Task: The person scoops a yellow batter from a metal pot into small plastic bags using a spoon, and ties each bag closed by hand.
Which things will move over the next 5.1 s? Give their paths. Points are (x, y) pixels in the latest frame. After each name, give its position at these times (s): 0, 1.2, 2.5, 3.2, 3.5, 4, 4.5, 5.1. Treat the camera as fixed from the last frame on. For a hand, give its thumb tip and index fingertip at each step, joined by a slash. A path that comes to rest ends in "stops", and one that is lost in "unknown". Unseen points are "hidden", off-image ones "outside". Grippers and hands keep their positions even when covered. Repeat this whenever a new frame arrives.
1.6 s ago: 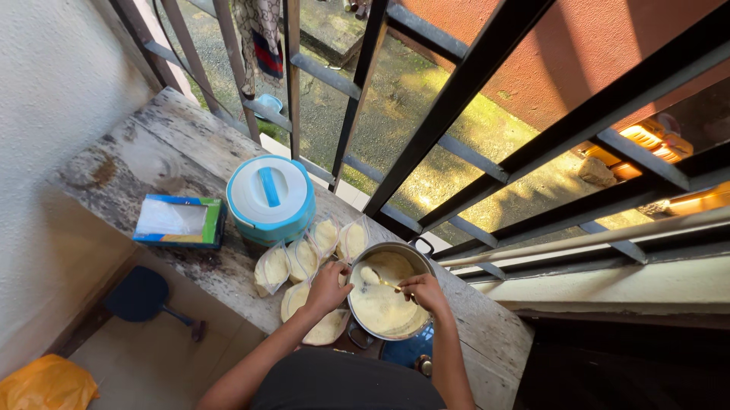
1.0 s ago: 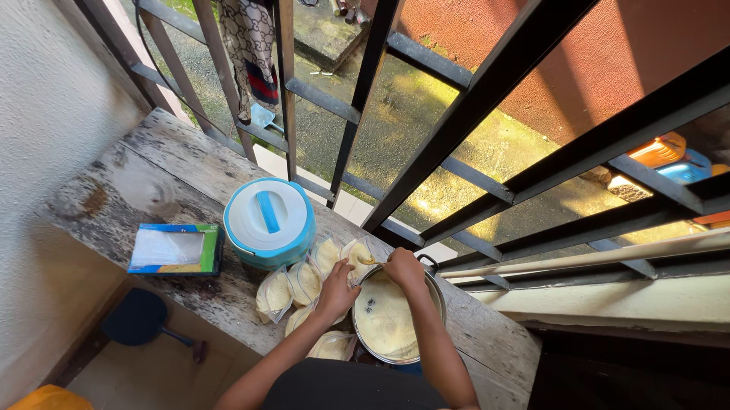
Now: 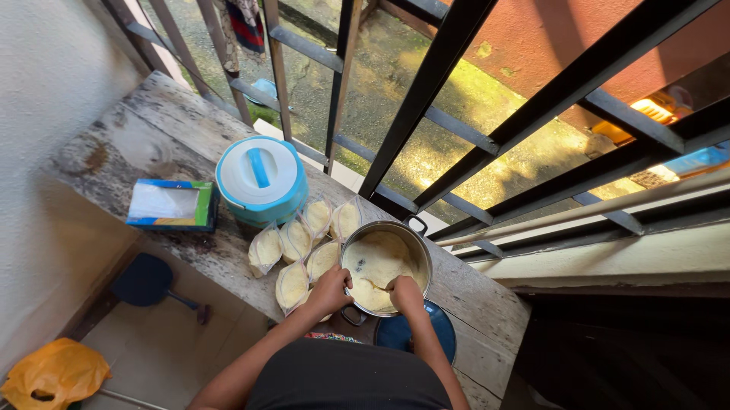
gold metal spoon: (381, 287) (363, 221) (373, 291) (373, 246) (361, 220) (371, 227) (373, 261) (375, 280)
left hand: (350, 300)/(346, 286) (338, 255)/(337, 237) (347, 297)/(340, 278) (342, 279)/(334, 241) (334, 242)/(326, 220) (337, 240)/(333, 232) (343, 286)/(344, 253) (333, 300)/(331, 274)
right hand: (394, 288)/(387, 286) (373, 228)/(372, 224) (391, 294)/(382, 289) (387, 254)/(383, 253) (375, 228)/(371, 223) (385, 239)/(384, 234) (381, 273)/(377, 263) (384, 287)/(376, 280)

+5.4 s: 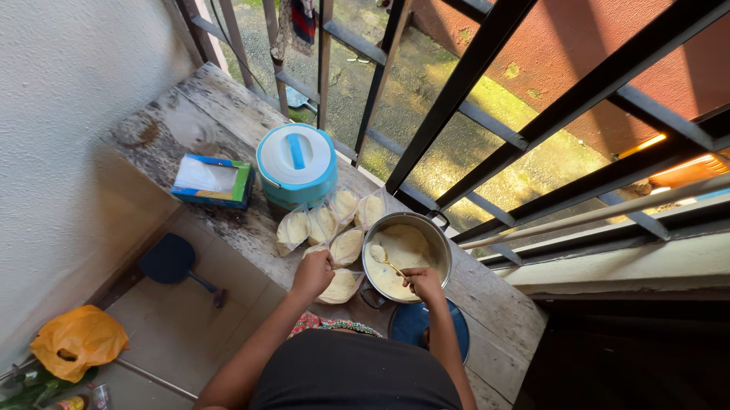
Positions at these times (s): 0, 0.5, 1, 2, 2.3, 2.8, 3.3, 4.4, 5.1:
gold metal spoon: (392, 266) (359, 291) (352, 277) (389, 269) (385, 273) (389, 262) (339, 268) (392, 256) (380, 266)
left hand: (330, 270)/(330, 266) (321, 275)/(318, 275) (321, 275)/(320, 275) (329, 281)/(321, 275) (328, 287)/(320, 282) (305, 267)/(291, 268) (300, 264)/(296, 265) (301, 270)/(298, 271) (345, 288)/(351, 273)
right hand: (408, 281)/(400, 273) (373, 302)/(364, 291) (357, 290)/(353, 288) (402, 277)/(395, 271) (396, 279)/(388, 273) (405, 271)/(396, 266) (355, 273)/(349, 268) (400, 270)/(395, 265) (393, 275)/(385, 267)

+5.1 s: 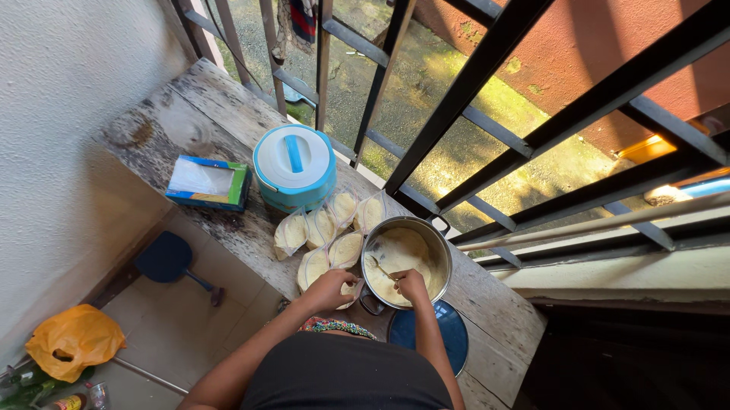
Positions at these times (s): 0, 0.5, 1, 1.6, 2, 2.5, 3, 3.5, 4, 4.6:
gold metal spoon: (384, 271) (390, 271) (369, 262) (364, 255) (381, 249) (398, 274) (397, 283) (396, 267) (347, 246) (325, 237)
left hand: (352, 297)/(357, 281) (335, 263)/(336, 253) (335, 263)/(337, 248) (331, 256)/(338, 246) (336, 259)/(337, 245) (370, 293)/(366, 282) (375, 299)/(372, 291) (326, 261)/(325, 252) (295, 244)/(280, 241) (297, 246)/(292, 248)
right hand: (398, 281)/(390, 272) (408, 284)/(396, 276) (386, 280)/(377, 270) (376, 270)/(370, 263) (397, 268)/(391, 260) (415, 284)/(406, 278) (410, 293)/(403, 284) (415, 281)/(406, 274) (364, 256)/(357, 250) (331, 242)/(325, 236)

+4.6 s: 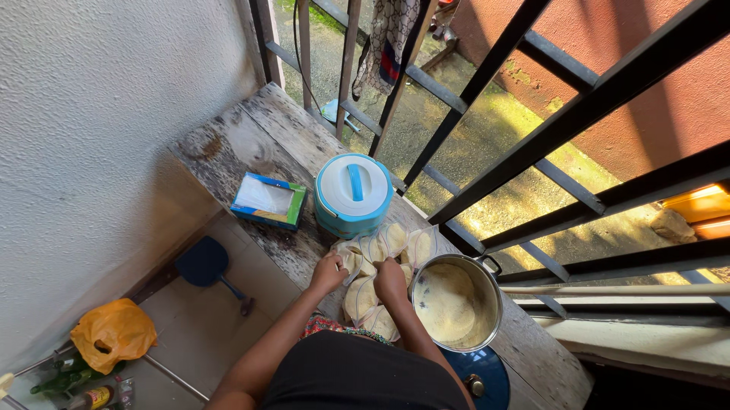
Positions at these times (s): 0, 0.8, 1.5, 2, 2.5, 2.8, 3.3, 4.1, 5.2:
gold metal spoon: (375, 264) (443, 286) (431, 315) (435, 308) (431, 283) (404, 268) (380, 268) (392, 272) (392, 272)
left hand: (345, 270)/(340, 271) (372, 291)/(367, 283) (417, 347)/(420, 331) (402, 315)/(404, 306) (357, 263)/(355, 252) (342, 254)/(339, 245) (342, 254)/(336, 245) (365, 269)/(349, 254) (339, 253)/(337, 253)
right hand: (381, 271)/(374, 263) (447, 301)/(447, 293) (448, 321)/(437, 315) (452, 324)/(444, 314) (446, 301)/(439, 292) (420, 282)/(413, 274) (386, 280)/(375, 273) (407, 291)/(404, 282) (408, 290)/(403, 281)

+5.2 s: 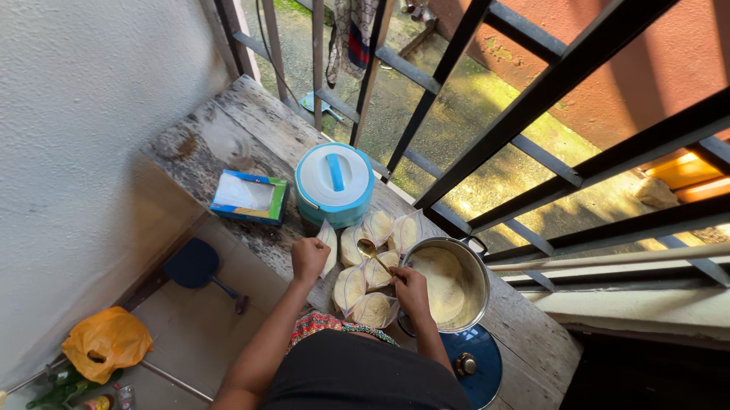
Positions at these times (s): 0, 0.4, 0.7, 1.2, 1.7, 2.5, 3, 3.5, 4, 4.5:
gold metal spoon: (380, 261) (404, 260) (439, 279) (436, 286) (417, 293) (408, 269) (375, 253) (385, 254) (407, 267) (439, 273)
left hand: (326, 247)/(323, 246) (334, 244)/(330, 244) (337, 254)/(326, 238) (346, 273)/(332, 252) (350, 281)/(342, 265) (345, 258)/(355, 248) (344, 255)/(350, 249) (347, 253)/(351, 253) (355, 255)/(355, 253) (389, 297)/(389, 283)
right hand: (397, 277)/(392, 269) (416, 281)/(412, 275) (445, 293)/(441, 289) (450, 299)/(443, 291) (429, 305)/(425, 296) (428, 284)/(421, 277) (387, 266)/(382, 260) (391, 272)/(391, 265) (410, 289)/(411, 280) (450, 293)/(447, 282)

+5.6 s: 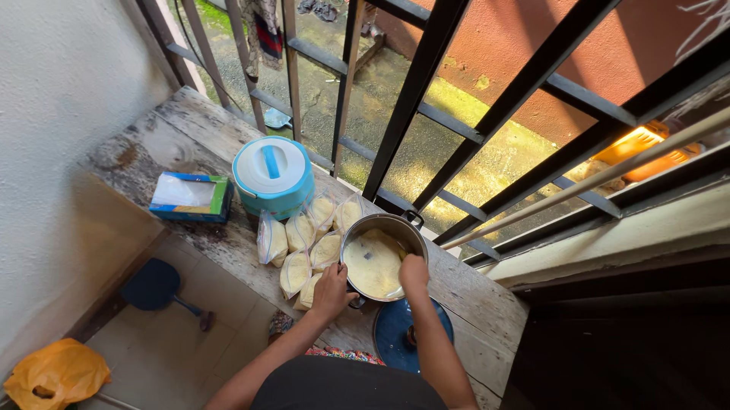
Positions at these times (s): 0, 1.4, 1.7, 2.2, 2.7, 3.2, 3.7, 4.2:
gold metal spoon: (401, 255) (360, 256) (363, 231) (363, 224) (361, 258) (356, 263) (348, 259) (341, 247)
left hand: (356, 296)/(344, 265) (312, 268)/(313, 246) (308, 254)/(311, 240) (305, 252)/(310, 238) (305, 255)/(305, 240) (308, 267)/(307, 250) stops
right hand: (406, 261)/(407, 262) (372, 272)/(364, 265) (369, 249)/(368, 240) (365, 244)/(367, 234) (370, 270)/(367, 263) (364, 273)/(359, 267) (362, 270)/(356, 266) (349, 261)/(344, 253)

